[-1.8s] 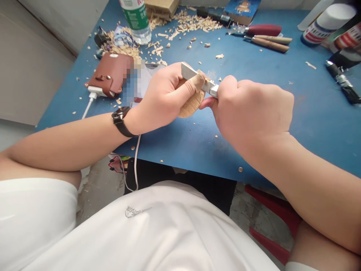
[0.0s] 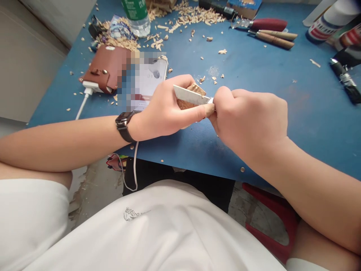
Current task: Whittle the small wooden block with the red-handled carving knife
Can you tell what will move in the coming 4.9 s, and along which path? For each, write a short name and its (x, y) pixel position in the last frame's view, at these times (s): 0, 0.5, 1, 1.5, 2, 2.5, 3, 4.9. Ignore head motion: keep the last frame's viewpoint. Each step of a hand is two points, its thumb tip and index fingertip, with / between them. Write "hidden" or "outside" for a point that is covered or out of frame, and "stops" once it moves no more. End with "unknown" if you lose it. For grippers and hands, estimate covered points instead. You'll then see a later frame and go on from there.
small wooden block: (191, 102) (193, 105) (190, 103) (196, 101) (194, 92) (202, 94) (197, 95) (208, 90)
red-handled carving knife: (209, 101) (208, 103) (209, 101) (207, 105) (221, 86) (211, 101) (210, 92) (212, 96)
left hand: (228, 110)/(186, 104) (219, 118)/(190, 114) (236, 114)/(190, 115) (237, 120)/(193, 118) (234, 117)/(193, 95) (238, 118)/(202, 105) (234, 99)/(197, 105) (246, 108)/(199, 100)
right hand: (228, 107)/(217, 116) (212, 110)/(215, 112) (225, 110)/(218, 116) (216, 112)/(217, 113) (214, 97)/(219, 95) (221, 105)/(216, 105) (229, 102)/(220, 101) (216, 106)/(214, 108)

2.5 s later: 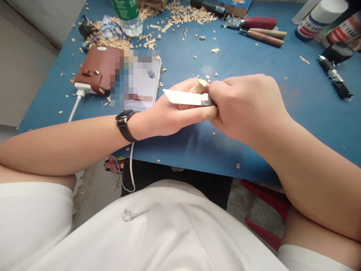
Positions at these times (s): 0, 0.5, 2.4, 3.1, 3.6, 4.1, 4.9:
small wooden block: (195, 93) (190, 94) (201, 88) (196, 90) (198, 93) (193, 81) (195, 89)
red-handled carving knife: (205, 99) (204, 90) (206, 95) (214, 89) (213, 87) (219, 84) (203, 95)
left hand: (231, 115)/(196, 103) (227, 97)/(190, 103) (238, 105)/(193, 99) (227, 92)/(191, 94) (231, 95)/(193, 97) (214, 89)/(183, 87) (233, 105)/(192, 102)
right hand: (215, 103)/(211, 103) (223, 100)/(214, 100) (210, 104)/(208, 106) (234, 105)/(219, 108) (228, 95)/(219, 105) (228, 104)/(217, 109) (206, 104)/(203, 105)

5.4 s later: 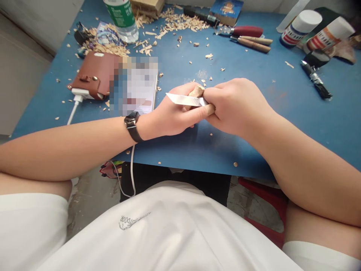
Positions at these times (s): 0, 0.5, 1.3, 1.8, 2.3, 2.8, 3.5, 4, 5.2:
small wooden block: (195, 94) (191, 94) (188, 85) (192, 97) (192, 94) (188, 92) (191, 85) (189, 93) (192, 95)
red-handled carving knife: (201, 102) (208, 90) (211, 82) (202, 97) (202, 95) (199, 84) (210, 79) (203, 86) (205, 90)
left hand: (224, 111)/(191, 106) (229, 92)/(191, 103) (211, 84)/(187, 94) (231, 106)/(187, 106) (231, 103)/(188, 110) (221, 84)/(188, 103) (227, 82)/(199, 92) (229, 92)/(200, 100) (235, 98)/(192, 104)
right hand: (207, 109)/(203, 110) (214, 101)/(211, 103) (207, 90)/(215, 93) (206, 105)/(202, 105) (208, 103)/(206, 101) (217, 92)/(206, 93) (201, 89)/(203, 95) (209, 97)/(205, 100) (217, 99)/(210, 100)

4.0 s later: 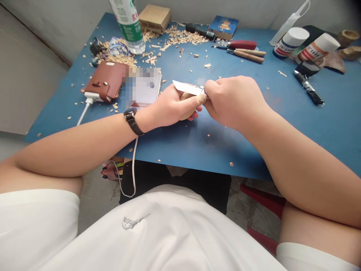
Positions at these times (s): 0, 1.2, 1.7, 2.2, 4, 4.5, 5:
red-handled carving knife: (202, 92) (204, 95) (208, 92) (206, 94) (211, 92) (213, 94) (205, 94)
left hand: (223, 96)/(199, 104) (229, 101)/(191, 107) (227, 93)/(185, 106) (227, 100)/(193, 106) unknown
right hand: (207, 101)/(204, 104) (215, 104)/(208, 105) (228, 108)/(212, 109) (223, 109)/(209, 110) (223, 103)/(215, 111) (212, 108)/(211, 115) (204, 108)/(206, 108)

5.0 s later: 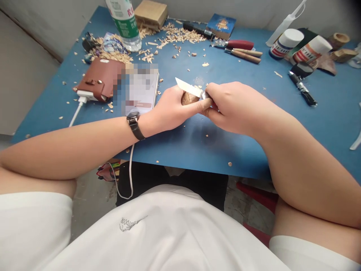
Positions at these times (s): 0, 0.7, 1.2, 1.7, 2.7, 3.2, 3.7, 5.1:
small wooden block: (190, 99) (192, 97) (188, 88) (193, 97) (192, 96) (191, 95) (186, 89) (197, 93)
red-handled carving knife: (203, 94) (203, 100) (215, 92) (204, 100) (204, 94) (202, 95) (207, 94) (203, 100)
left hand: (223, 104)/(184, 106) (212, 109)/(185, 103) (216, 94)/(182, 96) (224, 107)/(188, 100) unknown
right hand: (202, 108)/(204, 108) (205, 109)/(207, 106) (205, 102)/(220, 104) (204, 109)/(206, 115) (212, 100)/(209, 106) (199, 106)/(204, 107) (199, 102)/(204, 108) (202, 111)/(202, 111)

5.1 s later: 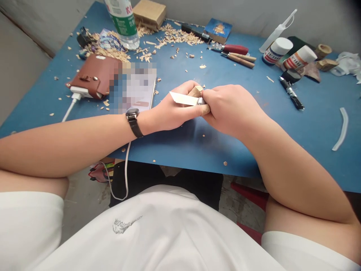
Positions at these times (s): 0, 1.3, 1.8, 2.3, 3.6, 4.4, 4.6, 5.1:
small wooden block: (195, 94) (191, 94) (192, 96) (192, 91) (189, 96) (185, 93) (187, 99) (192, 102)
red-handled carving knife: (200, 101) (202, 89) (201, 94) (196, 95) (201, 92) (211, 83) (203, 97) (200, 103)
left hand: (216, 113)/(196, 101) (225, 94)/(190, 103) (227, 102)/(193, 106) (220, 104)/(191, 104) (227, 98)/(193, 108) (222, 96)/(197, 96) (221, 108)/(201, 102) (234, 113)/(192, 114)
right hand: (199, 111)/(199, 111) (213, 105)/(207, 109) (202, 103)/(205, 108) (200, 108)/(200, 107) (204, 107)/(205, 108) (200, 96)/(198, 99) (200, 106)/(199, 110) (204, 115)/(204, 115)

